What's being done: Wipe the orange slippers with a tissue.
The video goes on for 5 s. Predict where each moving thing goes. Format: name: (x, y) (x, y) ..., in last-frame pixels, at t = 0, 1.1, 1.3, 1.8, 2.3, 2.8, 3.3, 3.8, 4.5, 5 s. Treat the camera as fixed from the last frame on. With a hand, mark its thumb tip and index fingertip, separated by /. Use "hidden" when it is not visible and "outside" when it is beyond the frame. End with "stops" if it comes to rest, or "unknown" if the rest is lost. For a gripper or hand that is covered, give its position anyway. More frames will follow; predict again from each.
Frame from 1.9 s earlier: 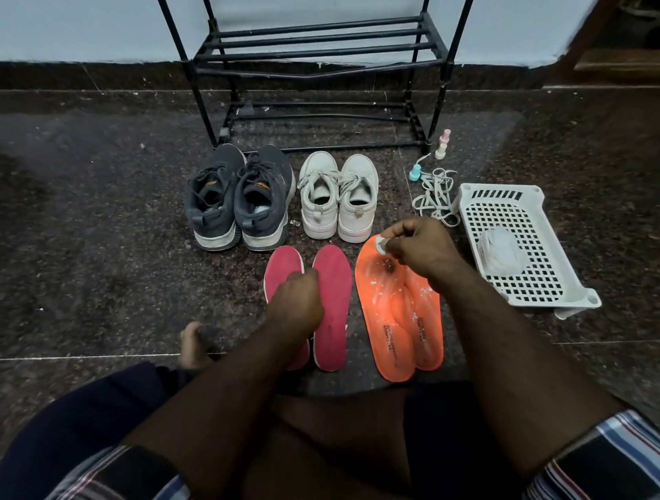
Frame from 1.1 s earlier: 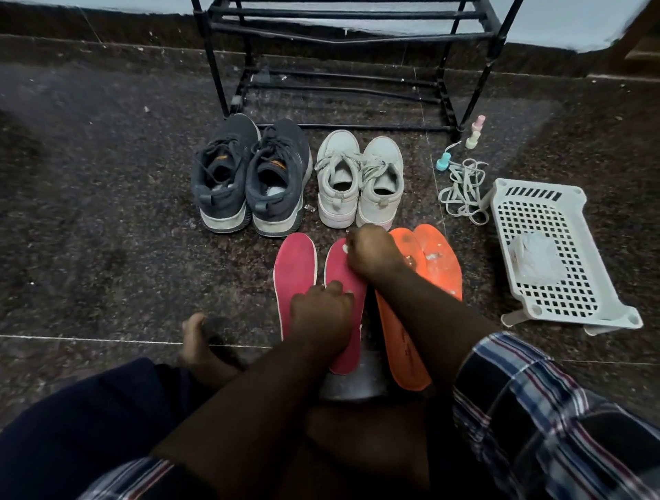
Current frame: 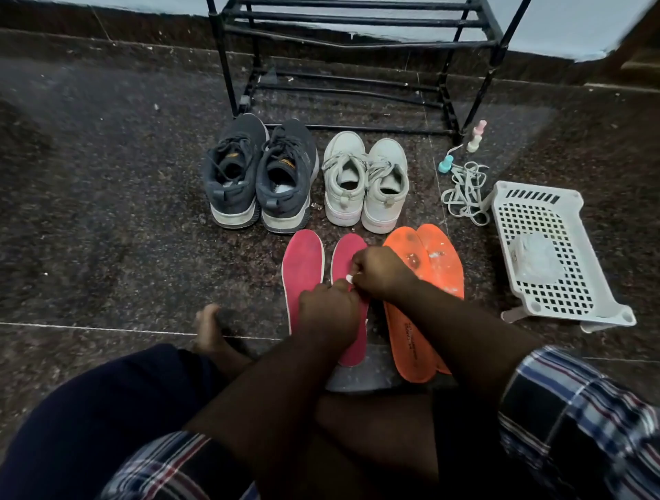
orange insole with dark smudge: (408, 305) (408, 305) (408, 305) (415, 302) (381, 266) (355, 267) (361, 271) (357, 279) (365, 275) (362, 281)
small crumpled white tissue: (350, 278) (422, 274) (420, 278) (428, 273) (422, 221) (390, 220) (388, 174) (351, 210) (358, 201) (348, 215)
left hand: (354, 305)/(352, 288) (399, 310)/(392, 301) (403, 303)/(386, 292) (405, 279)/(415, 273) (365, 220)/(382, 226) (322, 180)/(376, 200) (340, 191)/(382, 207) (340, 195)/(384, 212) stops
right hand: (359, 282)/(359, 281) (428, 282)/(428, 273) (426, 282)/(424, 274) (432, 275)/(429, 266) (423, 222)/(430, 209) (394, 225)/(394, 212) (397, 172)/(393, 161) (361, 212)/(354, 206) (371, 204)/(364, 198) (358, 218)/(349, 214)

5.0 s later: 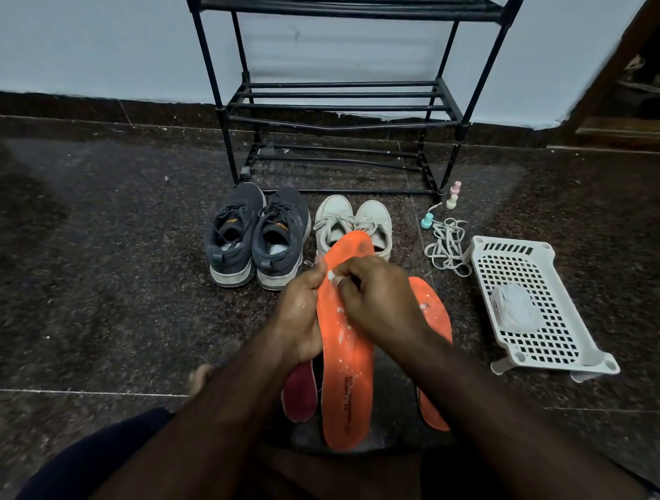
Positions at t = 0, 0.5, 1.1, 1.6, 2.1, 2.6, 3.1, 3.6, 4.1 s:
orange insole with dark smudge: (346, 338) (348, 341) (343, 326) (346, 321) (344, 329) (342, 326) (343, 327) (339, 327) (339, 322)
small crumpled white tissue: (332, 276) (321, 291) (332, 282) (358, 250) (355, 265) (356, 266) (352, 270) (348, 279) (350, 269)
left hand: (324, 257)/(366, 273) (322, 255)/(358, 276) (316, 250)/(363, 265) (319, 246)/(356, 257) (325, 251)/(354, 259) (326, 253)/(348, 257) (321, 253)/(339, 256) stops
right hand: (341, 279)/(333, 275) (326, 290)/(323, 293) (337, 282)/(326, 275) (360, 253)/(357, 237) (359, 265)/(355, 259) (364, 266)/(357, 261) (360, 270)/(352, 262) (353, 278)/(350, 271) (354, 268)/(350, 264)

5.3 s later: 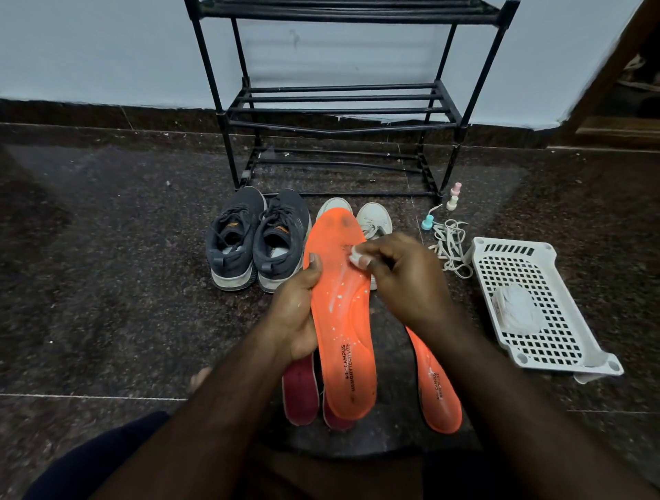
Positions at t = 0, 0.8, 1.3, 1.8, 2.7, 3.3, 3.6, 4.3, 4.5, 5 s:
orange insole with dark smudge: (341, 311) (340, 314) (338, 314) (341, 308) (339, 304) (330, 301) (338, 299) (333, 302) (337, 302) (341, 295)
small crumpled white tissue: (357, 257) (326, 304) (325, 304) (328, 290) (336, 285) (320, 304) (335, 284) (330, 291) (329, 284) (361, 255)
left hand: (318, 253)/(352, 262) (315, 254)/(346, 271) (314, 253)/(346, 270) (311, 254)/(345, 265) (308, 251)/(345, 260) (299, 248)/(337, 255) (304, 251)/(343, 255) (302, 253)/(337, 259) (305, 253)/(339, 260) (321, 244)/(353, 251)
right hand: (362, 259)/(359, 249) (329, 303)/(320, 303) (328, 301)/(319, 300) (335, 296)/(324, 288) (339, 284)/(333, 273) (322, 303)/(316, 295) (345, 280)/(334, 274) (334, 292)/(327, 286) (341, 282)/(331, 277) (359, 252)/(360, 248)

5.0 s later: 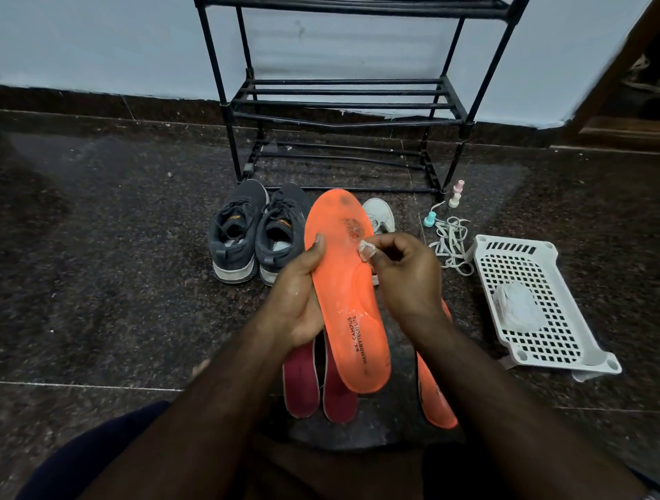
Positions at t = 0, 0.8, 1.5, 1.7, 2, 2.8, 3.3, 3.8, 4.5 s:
orange insole with dark smudge: (344, 289) (337, 287) (333, 287) (337, 287) (341, 296) (335, 286) (330, 279) (326, 270) (331, 278)
small crumpled white tissue: (366, 249) (359, 258) (350, 278) (349, 273) (368, 240) (324, 296) (324, 298) (338, 279) (347, 271)
left hand: (326, 237)/(358, 246) (321, 245)/(354, 258) (319, 248)/(351, 263) (324, 252)/(355, 265) (340, 258)/(360, 271) (314, 241)/(359, 258) (305, 238)/(357, 257) (299, 237)/(353, 250) (320, 240)/(357, 256)
right hand: (364, 246)/(365, 242) (363, 260)/(359, 251) (359, 277)/(351, 271) (358, 273)/(350, 268) (375, 244)/(368, 232) (332, 294)/(321, 286) (332, 294)/(320, 287) (348, 280)/(332, 271) (350, 259)/(345, 251)

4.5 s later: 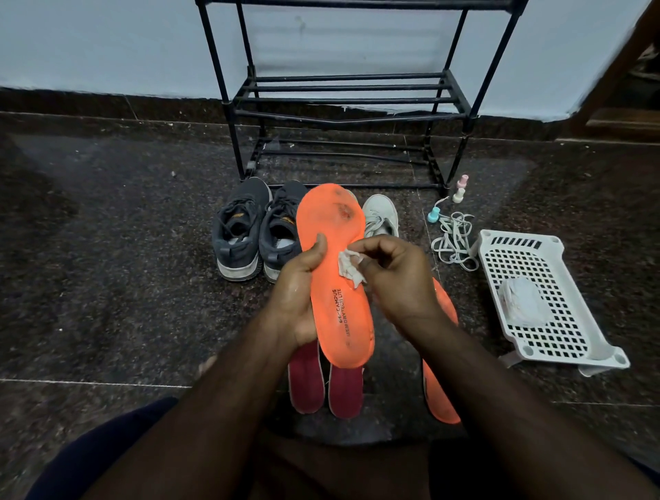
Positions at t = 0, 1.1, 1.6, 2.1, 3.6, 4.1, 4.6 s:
orange insole with dark smudge: (335, 274) (322, 265) (324, 265) (318, 259) (325, 266) (319, 259) (317, 255)
small crumpled white tissue: (351, 267) (347, 305) (331, 301) (328, 302) (333, 292) stops
left hand: (323, 237)/(360, 252) (304, 237)/(345, 247) (308, 239)/(349, 250) (304, 233)/(346, 243) (307, 236)/(353, 247) (296, 234)/(345, 243) (297, 232)/(345, 241)
right hand: (353, 255)/(348, 247) (347, 295)/(340, 293) (334, 299)/(323, 294) (336, 297)/(324, 293) (342, 295)/(323, 283) (328, 295)/(321, 287) (331, 292)/(322, 283)

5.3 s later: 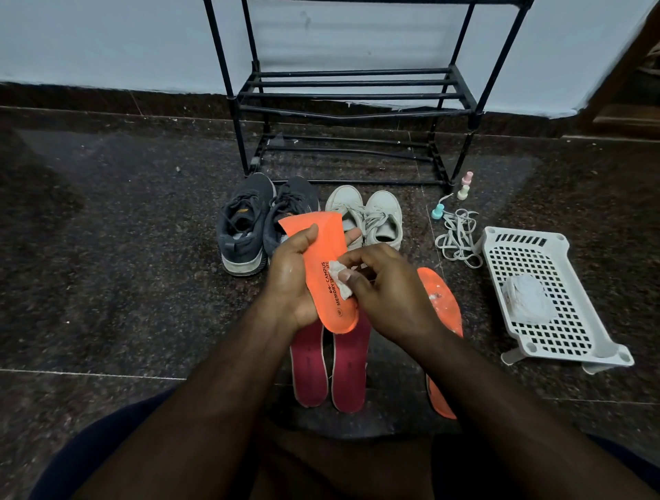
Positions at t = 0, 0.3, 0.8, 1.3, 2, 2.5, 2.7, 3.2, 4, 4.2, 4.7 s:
orange insole with dark smudge: (324, 258) (332, 244) (322, 243) (320, 243) (313, 240) (300, 241) (297, 243) (326, 254) (324, 255) (333, 258) (332, 276)
small crumpled white tissue: (340, 278) (344, 269) (326, 296) (326, 296) (342, 273) (329, 281) (322, 284) (350, 263) (337, 304) (364, 258) (360, 278)
left hand: (318, 229)/(359, 238) (333, 241)/(365, 249) (309, 228)/(353, 237) (305, 227)/(349, 237) (295, 230)/(343, 230) (279, 232)/(328, 225) (279, 234)/(326, 228) (318, 242)/(346, 244) (316, 242)/(341, 247) (326, 250)/(347, 247) (324, 240)/(352, 245)
right hand: (341, 272)/(339, 262) (348, 261)/(349, 256) (329, 291)/(320, 283) (335, 293)/(325, 289) (350, 274)/(341, 261) (342, 283)/(332, 272) (337, 287)/(326, 278) (359, 261)/(350, 251) (337, 298)/(329, 294) (367, 253)/(363, 245) (358, 270)/(354, 265)

